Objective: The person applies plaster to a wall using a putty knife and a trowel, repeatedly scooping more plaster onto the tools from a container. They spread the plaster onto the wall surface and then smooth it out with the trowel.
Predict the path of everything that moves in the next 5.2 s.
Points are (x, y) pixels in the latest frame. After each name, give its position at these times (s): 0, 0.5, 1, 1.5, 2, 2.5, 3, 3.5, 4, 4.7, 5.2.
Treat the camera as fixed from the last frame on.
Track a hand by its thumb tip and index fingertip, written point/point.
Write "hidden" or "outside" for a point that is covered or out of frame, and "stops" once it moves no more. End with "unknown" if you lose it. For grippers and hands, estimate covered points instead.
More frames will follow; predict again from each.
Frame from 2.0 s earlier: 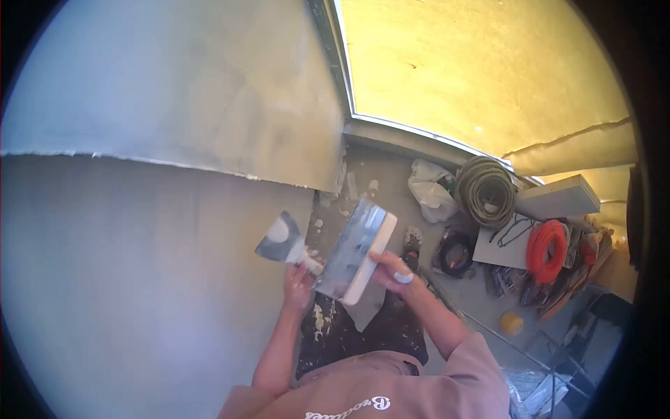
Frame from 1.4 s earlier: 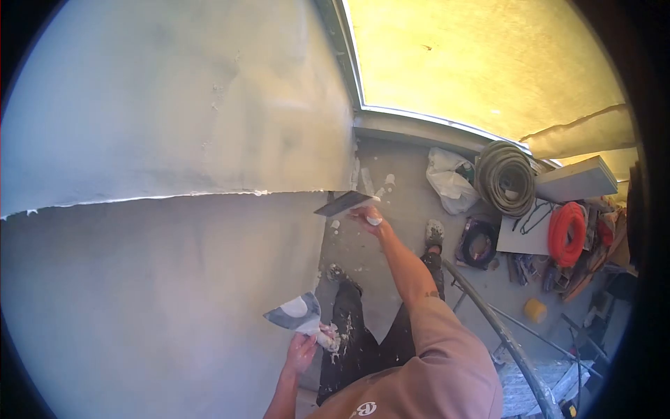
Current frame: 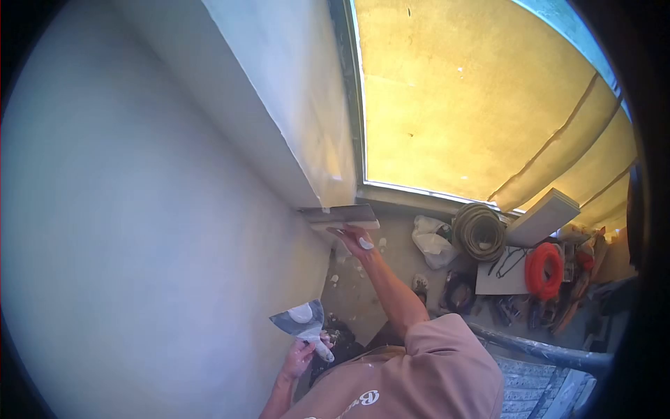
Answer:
small putty knife: (304, 326) (313, 339) (347, 307) (327, 284) (334, 289) (355, 277) (349, 234) (318, 280) hidden hidden hidden
wide plastering trowel with pale grip: (340, 218) (369, 239) (415, 292) (414, 282) (411, 280) (400, 269) (395, 269) (416, 218) (372, 232) (352, 231) (359, 235)
left hand: (314, 340)/(319, 331) (321, 360)/(326, 343) (348, 330)/(357, 318) (338, 310)/(332, 296) (322, 307)/(323, 294) (355, 293)/(356, 290) (346, 260)/(344, 241) (315, 296)/(313, 285) unknown
right hand: (346, 223)/(347, 212) (382, 255)/(377, 232) (435, 320)/(406, 284) (430, 269)/(422, 257) (440, 260)/(421, 252) (424, 274)/(413, 260) (416, 263)/(409, 240) (431, 218)/(428, 206) (375, 230)/(374, 226) (351, 227)/(350, 223) (359, 232)/(358, 229)

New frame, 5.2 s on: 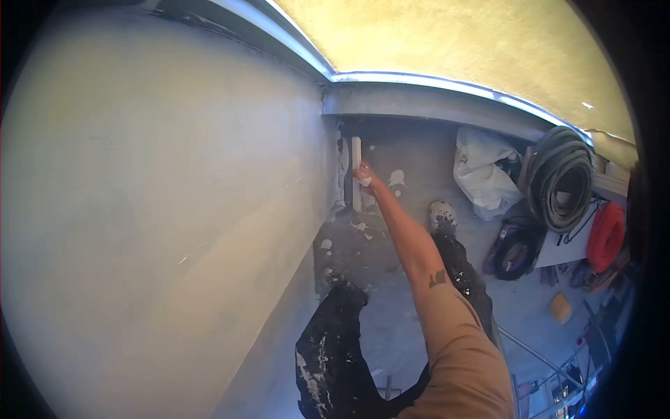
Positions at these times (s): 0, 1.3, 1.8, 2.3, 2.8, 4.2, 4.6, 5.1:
small putty knife: hidden hidden hidden hidden hidden (298, 370) (294, 375) outside
wide plastering trowel with pale grip: (352, 174) (202, 319) hidden hidden hidden (346, 183) (330, 195) (187, 410)
right hand: (350, 170)/(348, 161) (169, 322)/(154, 249) unknown

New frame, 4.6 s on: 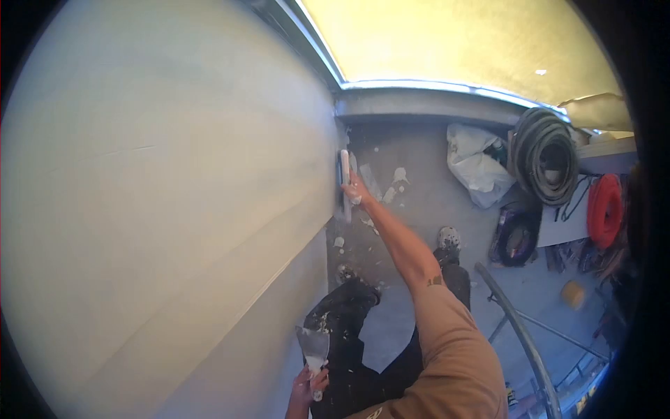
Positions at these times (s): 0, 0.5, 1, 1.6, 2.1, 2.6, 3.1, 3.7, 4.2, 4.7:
small putty knife: (314, 352) (290, 415) outside hidden hidden hidden outside (302, 391) outside outside
wide plastering trowel with pale grip: (343, 184) (227, 274) hidden hidden hidden hidden hidden hidden hidden hidden
left hand: (308, 371)/(322, 360) outside outside unknown
right hand: (340, 184)/(343, 163) (200, 284)/(209, 209) unknown

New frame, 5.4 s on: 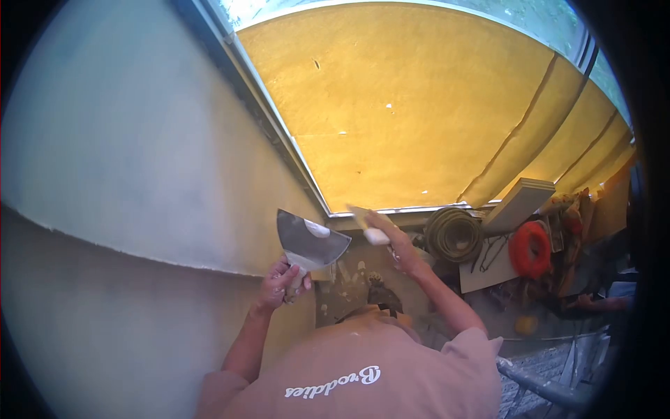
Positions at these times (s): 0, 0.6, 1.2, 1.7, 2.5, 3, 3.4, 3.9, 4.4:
small putty knife: (308, 246) (298, 280) (292, 301) (289, 302) (294, 312) (291, 319) (285, 325) (300, 302) (296, 283)
wide plastering trowel with pale grip: (370, 227) (343, 201) (271, 168) (218, 95) (281, 189) (225, 106) (199, 22) (340, 277) (345, 260)
left hand: (300, 263)/(308, 256) (317, 256)/(313, 240) (291, 312)/(290, 302) (291, 317)/(288, 305) (299, 326)/(295, 318) (298, 332)/(294, 324) (287, 336)/(289, 331) (291, 324)/(302, 313) (296, 308)/(292, 289)
right hand: (378, 243)/(370, 219) (354, 189)/(345, 177) (268, 150)/(268, 147) (207, 66)/(211, 70) (278, 175)/(280, 167) (209, 80)/(209, 81) outside (371, 278)/(336, 267) (357, 227)/(336, 226)

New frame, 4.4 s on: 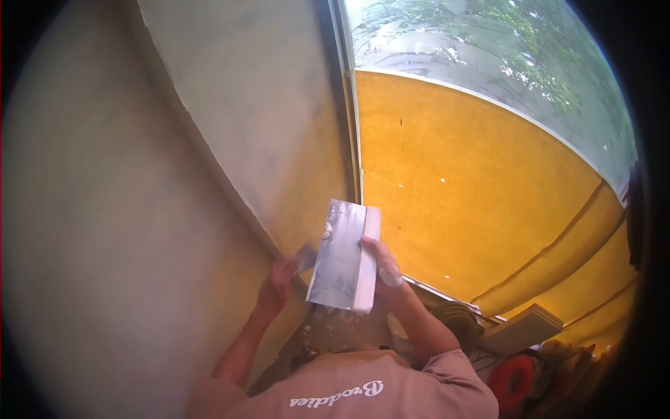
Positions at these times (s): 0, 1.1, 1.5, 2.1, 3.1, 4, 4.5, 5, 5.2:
small putty knife: (303, 260) (259, 315) (247, 319) (290, 389) outside hidden hidden hidden hidden
wide plastering trowel with pale grip: (344, 256) (253, 84) (288, 245) outside outside hidden hidden hidden hidden
left hand: (290, 277)/(297, 261) (254, 326)/(257, 319) (238, 325)/(245, 326) (269, 384)/(277, 387) outside unknown
right hand: (364, 235)/(352, 232) (252, 44)/(261, 43) (314, 234)/(322, 210) outside outside unknown

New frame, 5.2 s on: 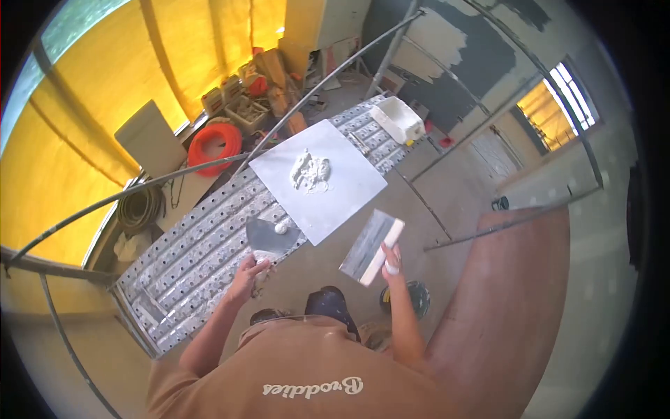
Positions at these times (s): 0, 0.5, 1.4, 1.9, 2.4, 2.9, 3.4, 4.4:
small putty knife: (270, 241) (289, 222) (337, 147) (350, 141) (290, 202) (327, 269) (289, 373) outside
wide plastering trowel with pale grip: (372, 247) (327, 166) (369, 127) (361, 158) (357, 133) (336, 231) (325, 387) (228, 415)
left hand: (268, 259)/(266, 257) (296, 233)/(296, 235) (341, 155)/(341, 157) (346, 158)/(345, 137) (295, 225)/(287, 211) (351, 287)/(340, 285) (324, 413)/outside outside
right hand: (381, 241)/(385, 233) (329, 153)/(328, 150) (378, 135)/(370, 124) (373, 143)/(359, 139) (370, 130)/(356, 121) (345, 214)/(337, 224) (321, 373)/(298, 377) (234, 413)/(219, 411)

